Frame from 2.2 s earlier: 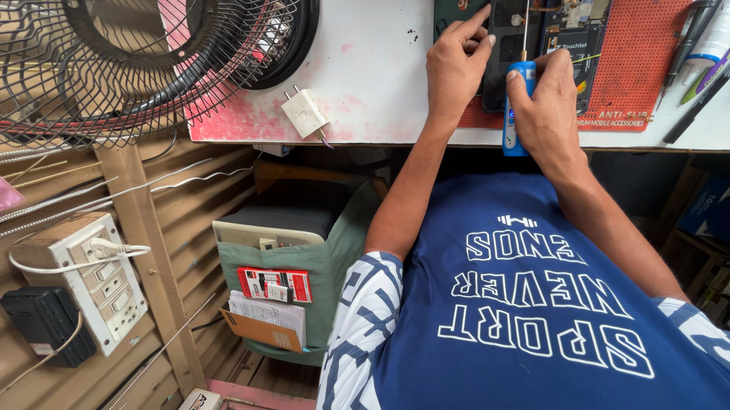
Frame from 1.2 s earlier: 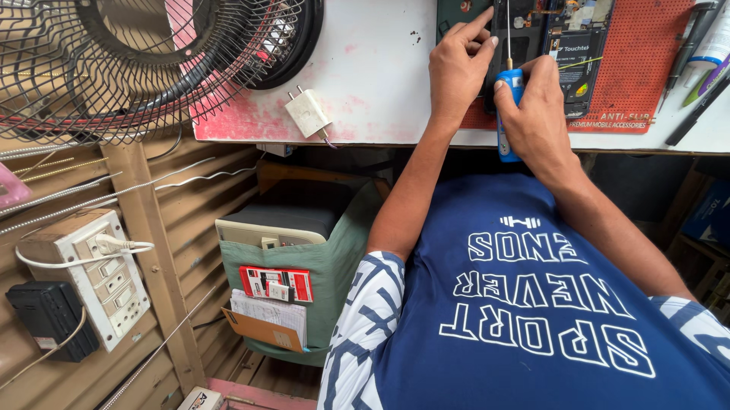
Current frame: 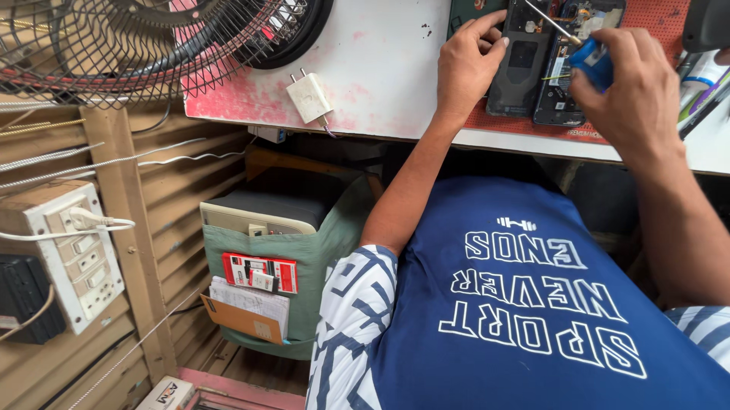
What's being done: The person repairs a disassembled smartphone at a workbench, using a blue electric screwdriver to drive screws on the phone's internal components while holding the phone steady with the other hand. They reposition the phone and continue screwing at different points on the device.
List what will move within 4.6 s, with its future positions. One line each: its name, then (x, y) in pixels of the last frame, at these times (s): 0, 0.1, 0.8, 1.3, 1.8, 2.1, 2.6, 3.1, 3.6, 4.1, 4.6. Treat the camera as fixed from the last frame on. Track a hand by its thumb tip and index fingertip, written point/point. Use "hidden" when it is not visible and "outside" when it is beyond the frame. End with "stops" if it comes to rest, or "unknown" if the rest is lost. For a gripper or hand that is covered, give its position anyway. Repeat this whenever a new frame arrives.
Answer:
blue electric screwdriver: (592, 60) (598, 51) (609, 31) (601, 42) (604, 33) (600, 42) (596, 50) (557, 83) (533, 104) (518, 112) (515, 110)
right hand: (586, 79)/(604, 53) (600, 70)/(613, 41) (598, 49)/(618, 14) (593, 58)/(611, 22) (601, 46)/(619, 15) (591, 57)/(609, 23) (586, 65)/(606, 35) (547, 81)/(570, 63) (523, 91)/(544, 77) (506, 97)/(532, 83) (503, 94)/(530, 83)

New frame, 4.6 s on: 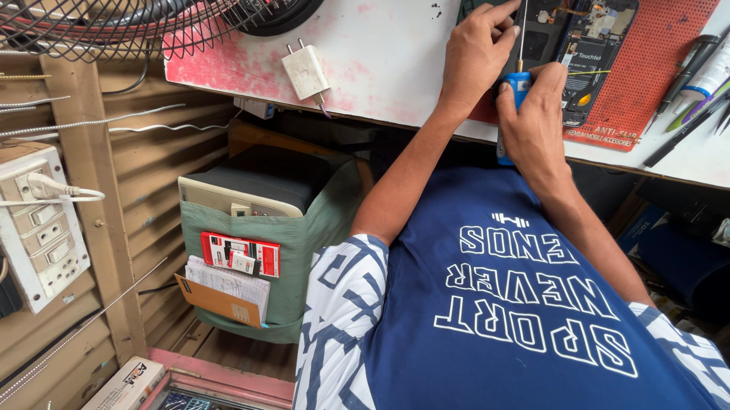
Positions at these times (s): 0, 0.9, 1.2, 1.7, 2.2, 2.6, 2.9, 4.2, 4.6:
blue electric screwdriver: (514, 105) (513, 106) (514, 104) (515, 103) (515, 101) (518, 100) (517, 99) (523, 94) (514, 132)
right hand: (505, 88)/(532, 78) (504, 89)/(530, 83) (506, 87)/(531, 81) (506, 87)/(531, 80) (507, 84)/(532, 78) (511, 80)/(536, 79) (510, 80)/(535, 78) (519, 64)/(539, 61) (527, 112)/(531, 102)

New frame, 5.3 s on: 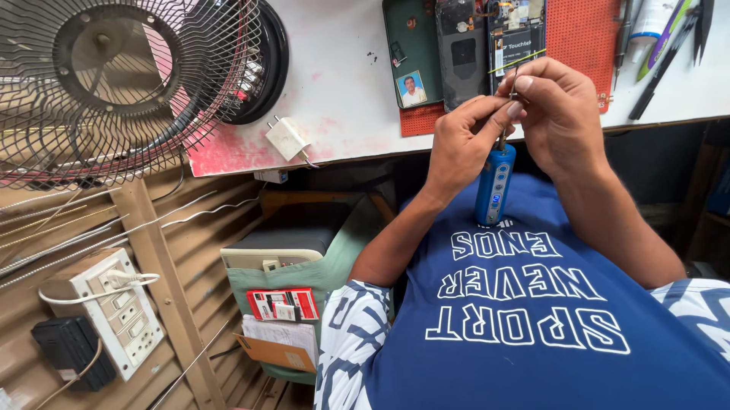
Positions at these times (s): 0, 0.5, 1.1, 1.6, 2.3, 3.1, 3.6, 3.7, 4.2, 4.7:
blue electric screwdriver: (496, 177) (505, 175) (507, 181) (512, 183) (562, 210) (532, 144) (553, 127) (559, 122) (620, 85) (620, 6)
dark grey phone back frame: (463, 55) (463, 55) (463, 55) (463, 55) (463, 55) (463, 55) (459, 57) (469, 58) (475, 65) (478, 64)
left hand: (514, 109)/(521, 107) (531, 109)/(535, 100) (539, 117)/(543, 114) (546, 114)/(553, 112) (627, 157)/(627, 152) (456, 83)/(427, 62) (440, 77)/(429, 63) (447, 79)/(437, 65) (467, 85)/(436, 49) (479, 85)/(448, 40)
right hand: (526, 81)/(519, 82) (548, 72)/(540, 74) (682, 14)/(660, 31) (673, 148)/(652, 165) (635, 187)/(639, 192) (524, 136)/(519, 120) (546, 114)/(538, 104) (551, 113)/(544, 101) (604, 100)/(622, 61) (621, 26)/outside

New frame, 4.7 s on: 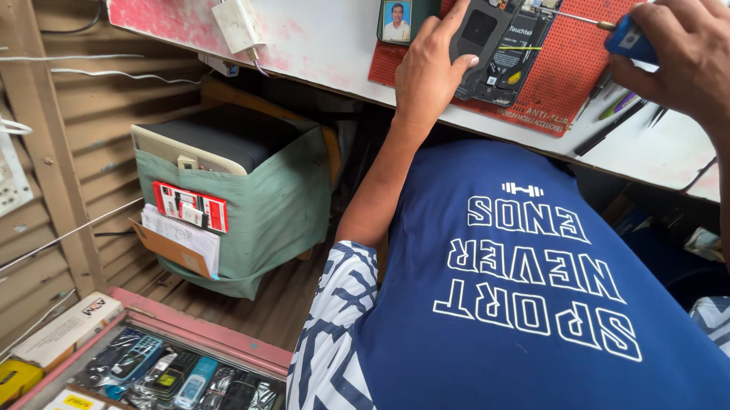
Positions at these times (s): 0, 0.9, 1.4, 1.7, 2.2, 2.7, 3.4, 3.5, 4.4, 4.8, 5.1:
left hand: (475, 60)/outside (479, 61)/(466, 13) (479, 61)/(468, 13) (480, 60)/(467, 16) (481, 60)/(468, 18) (481, 59)/(467, 19) (483, 57)/(468, 20) (482, 58)/(468, 21) (483, 54)/(469, 27) stops
right hand: (624, 60)/(647, 29) (624, 48)/(630, 9) (622, 49)/(629, 7) (615, 54)/(626, 16) (618, 51)/(625, 12) (621, 55)/(630, 16) (623, 53)/(634, 19) (623, 54)/(634, 21) (618, 61)/(637, 25) (629, 59)/(648, 25) (625, 61)/(644, 27)

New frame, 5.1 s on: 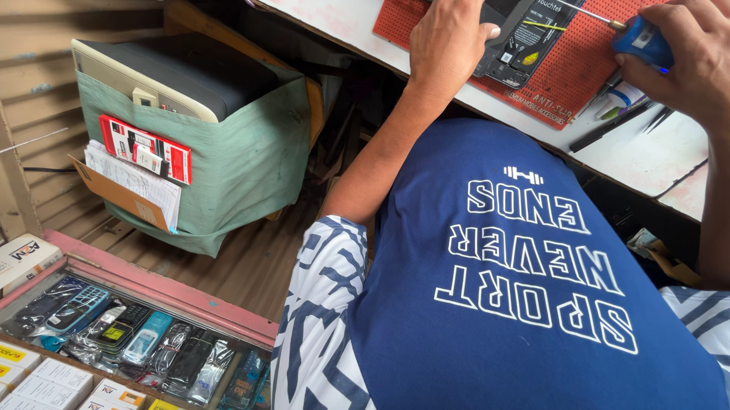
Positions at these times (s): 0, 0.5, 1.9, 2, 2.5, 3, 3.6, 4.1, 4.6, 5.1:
blue electric screwdriver: (643, 41) (626, 47) (649, 36) (648, 38) (647, 38) (634, 47) (621, 63) (616, 67) (629, 60) (619, 66)
dark grey phone back frame: (503, 13) (503, 13) (505, 16) (505, 17) (503, 19) (505, 19) (507, 24) (506, 24) (507, 29) (507, 34)
left hand: (497, 25)/outside (498, 24)/outside (500, 23)/(482, 7) (500, 24)/(483, 12) (500, 26)/(481, 19) (501, 23)/(482, 25) (501, 22)/(487, 25) (501, 20)/(490, 26) stops
right hand: (629, 60)/(657, 27) (618, 67)/(644, 30) (638, 56)/(661, 28) (635, 56)/(658, 27) (632, 55)/(656, 24) (635, 70)/(653, 36) (616, 80)/(636, 48) (612, 84)/(632, 53) (627, 80)/(647, 48) (615, 82)/(634, 52)

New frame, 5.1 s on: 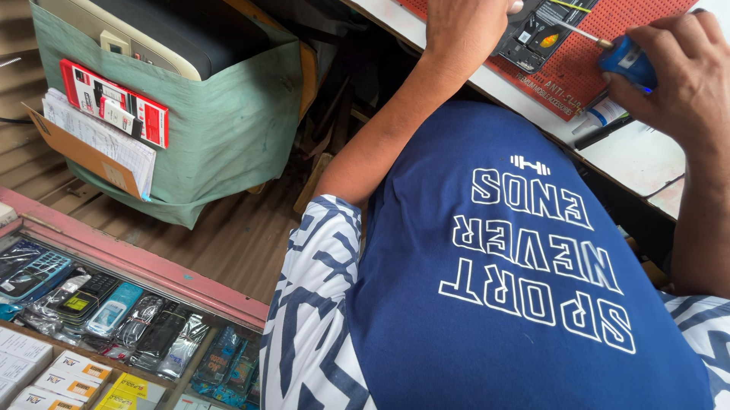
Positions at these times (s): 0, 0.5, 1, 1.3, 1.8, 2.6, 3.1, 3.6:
blue electric screwdriver: (628, 61) (607, 79) (610, 76) (619, 66) (637, 54) (665, 38) (658, 45) (668, 38)
right hand: (621, 77)/(645, 47) (597, 97)/(625, 65) (602, 92)/(629, 60) (616, 84)/(638, 54) (637, 76)/(659, 44) (657, 60)/(674, 24) (647, 68)/(672, 34) (659, 64)/(681, 32)

